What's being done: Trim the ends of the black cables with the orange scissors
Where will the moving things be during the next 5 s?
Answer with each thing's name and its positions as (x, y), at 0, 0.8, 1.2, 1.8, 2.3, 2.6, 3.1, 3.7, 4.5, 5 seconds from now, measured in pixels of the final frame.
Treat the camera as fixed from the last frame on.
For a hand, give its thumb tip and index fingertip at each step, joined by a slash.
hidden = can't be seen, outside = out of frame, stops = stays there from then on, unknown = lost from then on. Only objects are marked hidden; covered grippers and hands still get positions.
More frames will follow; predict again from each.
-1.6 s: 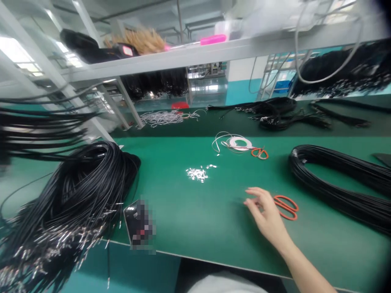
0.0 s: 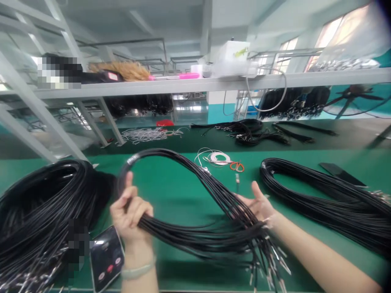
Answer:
thin looped bundle of black cables: (192, 212) (185, 213) (186, 212) (182, 202) (186, 193) stops
orange-handled scissors: (250, 216) (250, 216) (250, 216) (250, 216) (255, 217) (260, 221) (229, 208) (228, 206) (223, 214) (219, 219)
single black cable: hidden hidden hidden (173, 236) (173, 236) (173, 236) (178, 225) (182, 214) (173, 212) (174, 209)
left hand: (123, 199)/(123, 176) (202, 233)/(190, 208) (210, 243)/(208, 220) (202, 215)/(207, 201) (221, 227)/(219, 223) (209, 232)/(204, 212) (201, 210)/(199, 209) (211, 216)/(208, 217) (218, 213)/(218, 215) (219, 216)/(218, 218)
right hand: (246, 187)/(225, 198) (222, 212)/(216, 186) (221, 219)/(218, 184) (225, 180)/(221, 174) (258, 217)/(257, 210) (265, 222)/(256, 209) (233, 214)/(234, 199) (226, 207)/(230, 205) (222, 220)/(226, 221) (217, 230)/(223, 229)

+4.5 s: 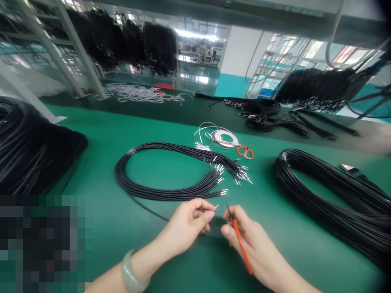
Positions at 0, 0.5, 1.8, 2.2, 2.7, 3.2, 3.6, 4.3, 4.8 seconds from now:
orange-handled scissors: (239, 238) (223, 235) (246, 230) (243, 232) (249, 229) (245, 226) (249, 222) (238, 238) (231, 242)
single black cable: (147, 208) (150, 205) (150, 207) (154, 206) (155, 203) (156, 203) (155, 203) (153, 206) (152, 206)
left hand: (216, 213)/(215, 213) (217, 218)/(215, 219) (216, 217)/(218, 225) (219, 228)/(219, 234) (221, 230)/(225, 236) (217, 222)/(224, 222) (217, 220)/(220, 220) (215, 218)/(219, 217) (213, 210)/(218, 209)
right hand: (221, 225)/(226, 224) (211, 236)/(219, 234) (227, 231)/(227, 225) (227, 232)/(225, 227) (228, 237)/(231, 222) (227, 223)/(225, 213) (227, 220)/(231, 210) (231, 230)/(220, 231) (226, 235)/(214, 236)

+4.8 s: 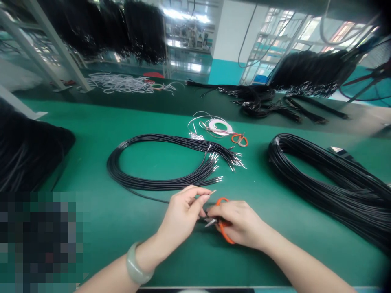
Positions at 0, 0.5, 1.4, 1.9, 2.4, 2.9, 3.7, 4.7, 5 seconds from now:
orange-handled scissors: (222, 221) (240, 207) (241, 203) (240, 204) (239, 205) (240, 204) (236, 220) stops
left hand: (208, 196)/(212, 195) (207, 200)/(214, 201) (208, 200)/(215, 200) (209, 204)/(218, 202) (213, 207)/(218, 210) (212, 206)/(219, 207) (210, 198)/(212, 200) (217, 207)/(211, 197) (212, 203)/(217, 204)
right hand: (221, 218)/(209, 219) (220, 202)/(227, 191) (221, 200)/(228, 187) (220, 203)/(227, 188) (220, 207)/(223, 191) (221, 202)/(224, 189) (219, 221)/(220, 223) (224, 216)/(217, 222) (222, 215)/(216, 221)

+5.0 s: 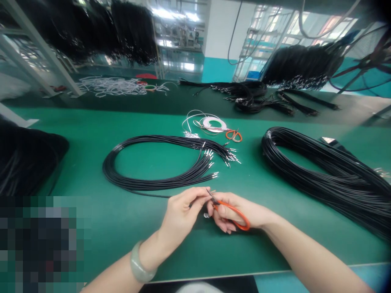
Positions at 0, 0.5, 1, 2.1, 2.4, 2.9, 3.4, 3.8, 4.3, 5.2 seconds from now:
orange-handled scissors: (229, 212) (228, 210) (231, 208) (239, 185) (227, 198) (217, 203) (192, 131) (221, 157) (234, 183) (223, 215)
single black cable: (144, 194) (145, 191) (144, 192) (144, 193) (137, 202) stops
single black cable: hidden hidden hidden hidden hidden hidden hidden hidden (156, 190) (156, 198)
left hand: (207, 198)/(211, 199) (204, 196)/(208, 200) (207, 198)/(209, 204) (198, 193)/(205, 191) (197, 209)/(200, 214) (190, 190)/(194, 191) (189, 189)/(195, 188) (192, 188)/(195, 183) (193, 188)/(198, 187) (211, 196)/(210, 195)
right hand: (216, 209)/(211, 216) (217, 211)/(213, 213) (222, 216)/(223, 215) (225, 177)/(226, 177) (216, 199)/(216, 191) (210, 206)/(206, 199) (187, 130)/(188, 127) (211, 156)/(212, 149) (219, 181)/(223, 172) (208, 210)/(213, 205)

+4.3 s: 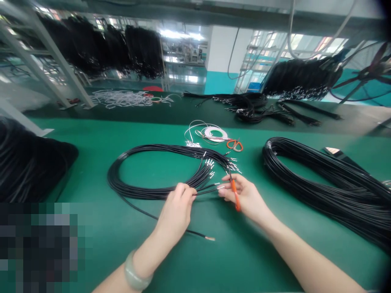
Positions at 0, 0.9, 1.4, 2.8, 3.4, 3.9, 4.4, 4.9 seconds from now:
orange-handled scissors: (235, 193) (223, 226) (224, 225) (234, 210) (225, 227) (222, 227) (224, 225) (236, 216)
single black cable: (158, 199) (158, 207) stops
left hand: (194, 197)/(199, 196) (211, 206)/(210, 205) (209, 206)/(211, 208) (209, 207)/(211, 216) (209, 207)/(208, 207) (208, 209)/(209, 214) (207, 208)/(212, 209) (209, 205)/(210, 210)
right hand: (219, 191)/(224, 181) (209, 220)/(213, 216) (208, 220)/(215, 219) (215, 206)/(223, 195) (207, 224)/(213, 215) (204, 223)/(212, 218) (207, 221)/(215, 219) (214, 214)/(218, 208)

